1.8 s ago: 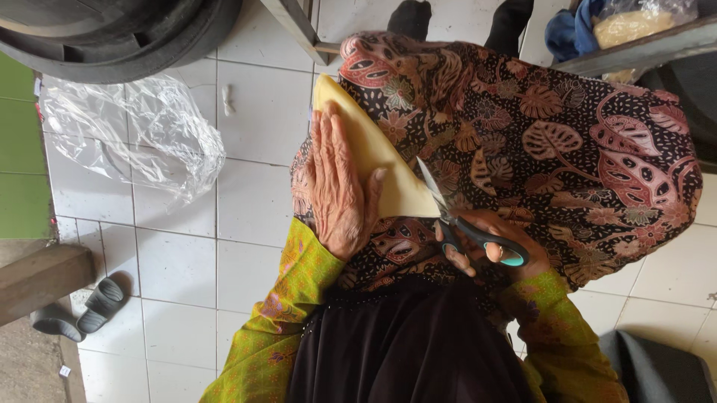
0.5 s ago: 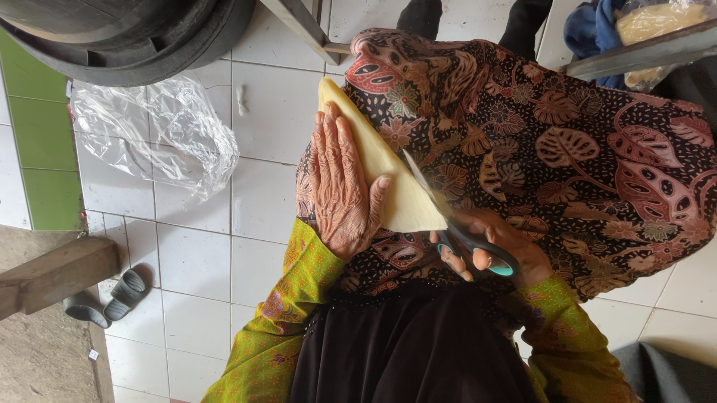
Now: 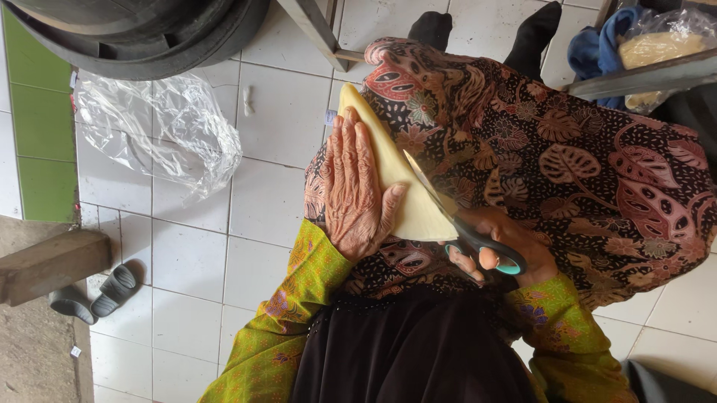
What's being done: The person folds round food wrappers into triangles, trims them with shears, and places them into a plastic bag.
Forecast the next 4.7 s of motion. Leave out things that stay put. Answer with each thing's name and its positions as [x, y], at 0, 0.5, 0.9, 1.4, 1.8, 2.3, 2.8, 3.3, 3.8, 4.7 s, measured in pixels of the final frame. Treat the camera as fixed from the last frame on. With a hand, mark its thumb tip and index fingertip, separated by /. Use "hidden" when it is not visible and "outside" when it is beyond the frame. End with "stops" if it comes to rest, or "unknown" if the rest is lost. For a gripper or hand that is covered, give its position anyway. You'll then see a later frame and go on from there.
black and teal scissors: [454, 222] [439, 215] [435, 212] [429, 212] [422, 216] [419, 213] [410, 211] [406, 191] [391, 182] [395, 165]
left hand: [402, 185]/[360, 127] [402, 186]/[356, 128] [407, 189]/[356, 127] [407, 188]/[354, 127] [408, 191]/[357, 128] [408, 190]/[358, 128] [409, 191]/[362, 131] [408, 193]/[364, 134] [411, 199]/[368, 139] [411, 204]/[372, 144]
right hand: [511, 249]/[440, 236] [491, 226]/[427, 226] [490, 244]/[422, 216] [487, 232]/[425, 221] [466, 262]/[426, 241] [462, 255]/[422, 229] [458, 252]/[402, 213] [441, 232]/[415, 212] [442, 219]/[431, 200] [446, 212]/[430, 177]

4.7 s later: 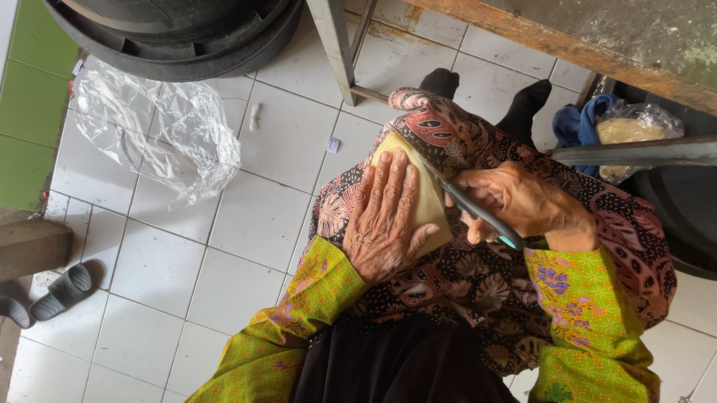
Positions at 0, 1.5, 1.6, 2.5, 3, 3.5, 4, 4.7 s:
stack of pale yellow food wrappers: [423, 196] [413, 192] [413, 191] [390, 183] [363, 209] [373, 201] [382, 202] [383, 213]
black and teal scissors: [447, 186] hidden [462, 14] stops
left hand: [434, 228]/[409, 169] [430, 227]/[390, 162] [431, 226]/[388, 159] [366, 178]/[373, 152] [347, 170]/[360, 140] [364, 157]/[382, 138] [366, 154]/[384, 137] [370, 157]/[385, 140]

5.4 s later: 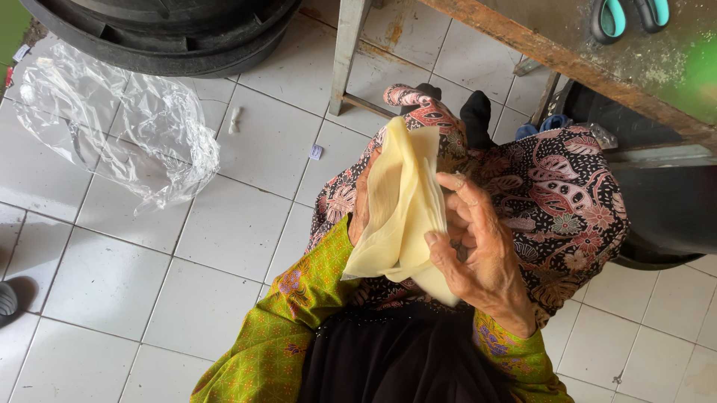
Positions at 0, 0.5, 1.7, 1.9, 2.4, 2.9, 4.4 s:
stack of pale yellow food wrappers: [403, 209] [402, 207] [382, 188] [380, 190] [378, 183] [375, 182] [390, 191]
black and teal scissors: [622, 11] [622, 11] [617, 19] [619, 35] [570, 205] [448, 308] [411, 265]
left hand: [390, 148]/[402, 137] [392, 149]/[403, 136] [376, 148]/[384, 138] [378, 148]/[387, 138] [374, 138]/[380, 126] [369, 130]/[374, 118] [385, 152]/[387, 140]
right hand: [428, 234]/[446, 175] [432, 240]/[443, 187] [614, 43]/[636, 11] [618, 65]/[634, 29] [548, 255]/[525, 218] [478, 365]/[415, 287] [406, 298]/[393, 257]

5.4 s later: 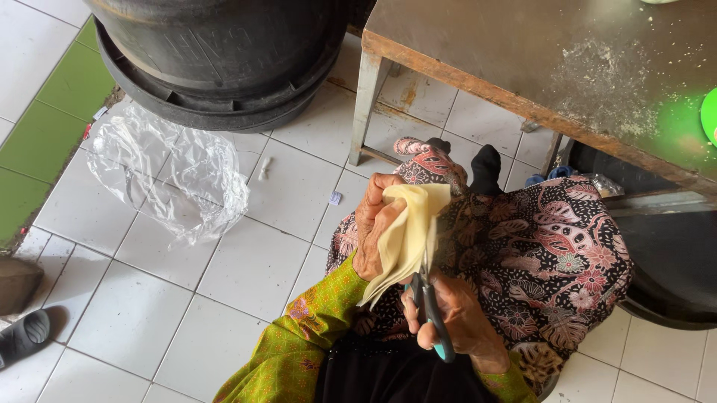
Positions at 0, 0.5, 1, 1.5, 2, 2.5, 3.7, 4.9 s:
stack of pale yellow food wrappers: [408, 233] [414, 239] [416, 241] [400, 230] [401, 232] [424, 190] [396, 226] [399, 237]
black and teal scissors: [425, 280] [434, 279] [438, 276] [499, 246] [597, 60] [622, 92] stops
left hand: [400, 200]/[404, 191] [406, 207]/[414, 200] [408, 212]/[416, 205] [396, 195]/[401, 187] [393, 192]/[399, 183] [401, 178]/[408, 162] [374, 194]/[372, 185] [359, 201]/[360, 193]
right hand: [414, 332]/[404, 285] [434, 337]/[410, 292] [440, 335]/[411, 286] [494, 297]/[483, 237] [607, 87]/[608, 53] [607, 86]/[624, 54] [421, 248]/[419, 235] [444, 250]/[443, 235]

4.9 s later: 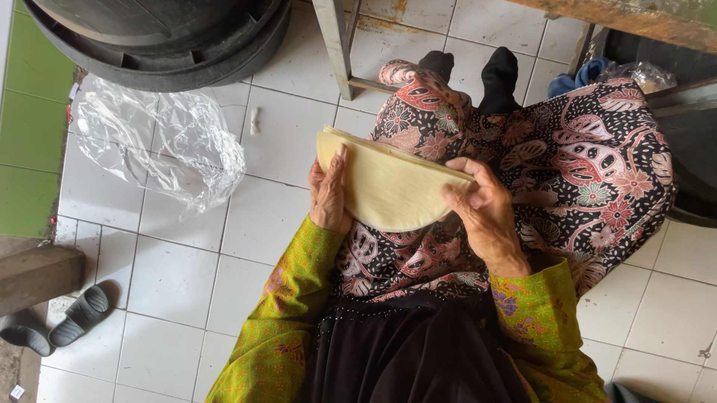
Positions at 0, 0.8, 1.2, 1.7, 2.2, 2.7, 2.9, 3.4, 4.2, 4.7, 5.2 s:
stack of pale yellow food wrappers: [391, 185] [391, 186] [393, 194] [390, 195] [396, 193] [398, 191] [407, 165] outside outside outside [437, 67]
left hand: [342, 152]/[344, 141] [346, 171]/[345, 154] [353, 188]/[326, 147] [352, 197]/[316, 155] [350, 218]/[347, 190] [344, 208]/[350, 189] [351, 175]/[348, 157] outside outside outside [374, 34]/[388, 51]
right hand: [442, 194]/[441, 175] [442, 186]/[441, 170] [442, 185]/[454, 155] [438, 196]/[466, 148] [454, 198]/[451, 180] [451, 192]/[447, 179] [462, 169]/[470, 162] outside outside outside [510, 48]/[487, 42]

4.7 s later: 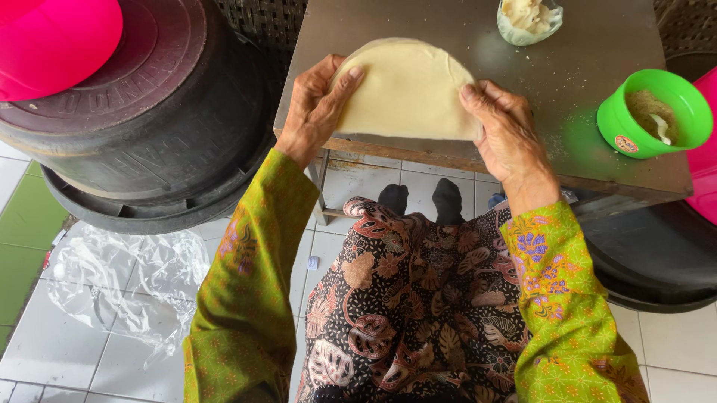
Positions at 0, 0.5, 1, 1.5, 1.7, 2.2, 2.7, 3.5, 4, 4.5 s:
stack of pale yellow food wrappers: [406, 92] [382, 195] [389, 165] [342, 244] [350, 254] [358, 274] [360, 275] [356, 273] [364, 278] [337, 276]
left hand: [359, 71]/[366, 81] [335, 179]/[347, 187] [369, 228]/[380, 211] [321, 242]/[345, 227] [342, 263]/[343, 243] [354, 287]/[355, 256] [349, 278]/[356, 263] [348, 284]/[354, 261] [354, 288]/[356, 257] [310, 265]/[329, 249]
right hand: [465, 90]/[458, 91] [428, 182]/[414, 177] [382, 161]/[385, 146] [379, 299]/[359, 289] [380, 314]/[366, 302] [367, 253]/[368, 231] [361, 257]/[364, 243] [359, 252]/[357, 218] [355, 242]/[359, 235] [380, 286]/[375, 261]

